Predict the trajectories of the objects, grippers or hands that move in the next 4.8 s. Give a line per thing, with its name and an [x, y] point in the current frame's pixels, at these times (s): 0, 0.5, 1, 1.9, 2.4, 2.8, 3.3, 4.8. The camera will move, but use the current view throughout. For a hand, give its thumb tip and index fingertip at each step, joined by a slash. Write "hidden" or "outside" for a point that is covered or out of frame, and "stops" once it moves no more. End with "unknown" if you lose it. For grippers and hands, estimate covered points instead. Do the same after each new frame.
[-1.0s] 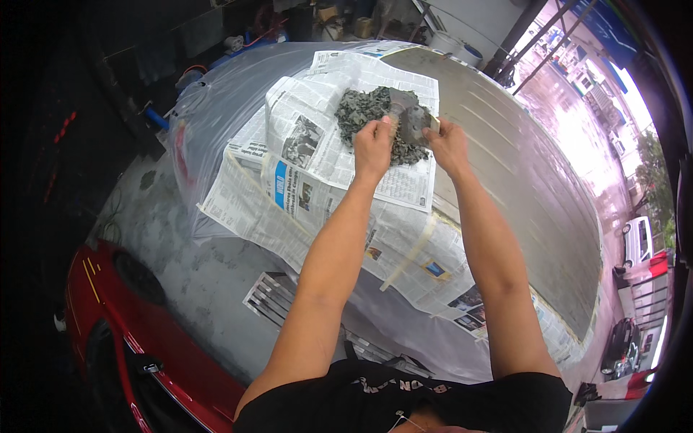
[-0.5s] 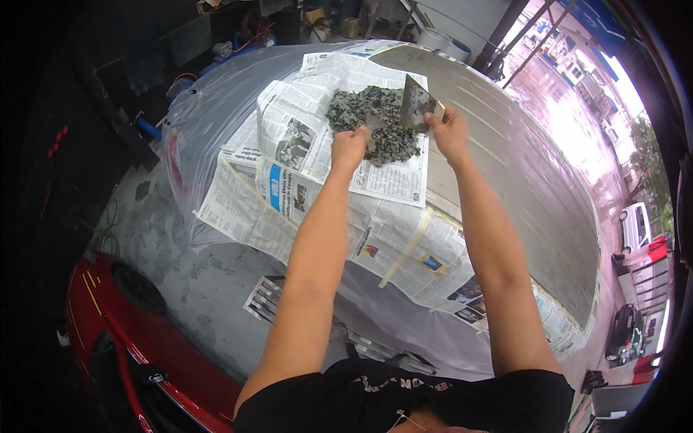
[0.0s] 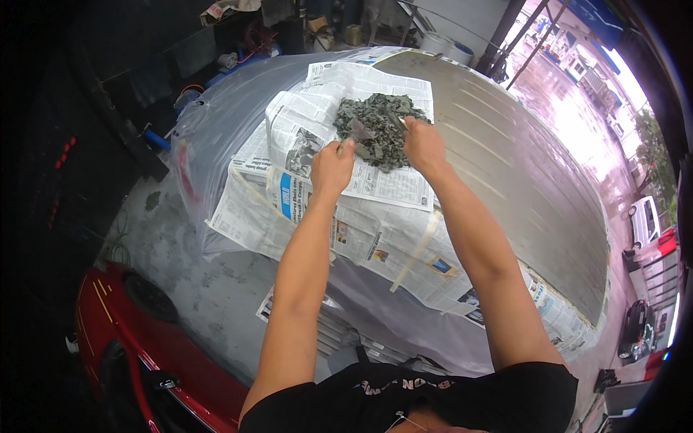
putty knife with wooden handle: [352, 137] [345, 143] [333, 160] [335, 238] [390, 249] [426, 251] [472, 262] [463, 283]
wide flat metal scraper: [404, 122] [400, 118] [400, 107] [422, 134] [561, 245] [573, 313] [569, 364] [542, 349]
left hand: [353, 143]/[342, 150] [344, 154]/[342, 140] [334, 179]/[327, 160] [354, 254]/[349, 246] [409, 266]/[397, 254] [446, 270]/[434, 264] [484, 279]/[474, 271] [462, 303]/[457, 307]
right hand: [408, 135]/[404, 128] [411, 129]/[412, 120] [408, 107]/[409, 95] [433, 127]/[435, 123] [562, 248]/[561, 241] [576, 321]/[576, 316] [570, 370]/[572, 365] [544, 349]/[543, 344]

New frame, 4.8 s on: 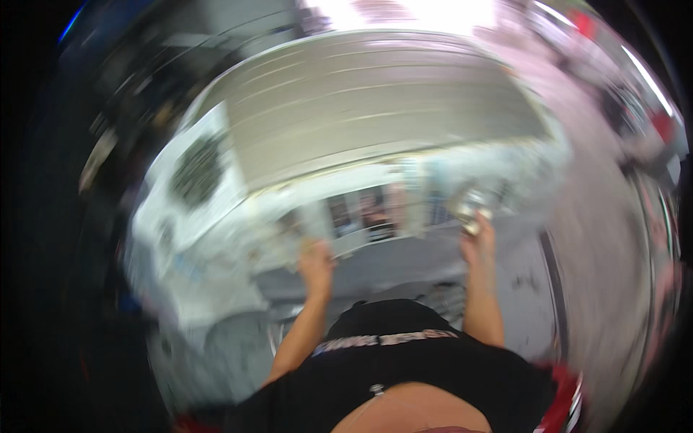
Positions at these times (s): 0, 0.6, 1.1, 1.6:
putty knife with wooden handle: [298, 231] [283, 278] [273, 349] [351, 416]
wide flat metal scraper: [470, 209] [321, 239] [302, 239] [319, 242]
left hand: [314, 245]/[315, 251] [298, 288]/[295, 285] [291, 344]/[285, 342] [354, 408]/[360, 408]
right hand: [471, 208]/[468, 203] [329, 236]/[325, 230] [312, 235]/[305, 231] [326, 236]/[317, 229]

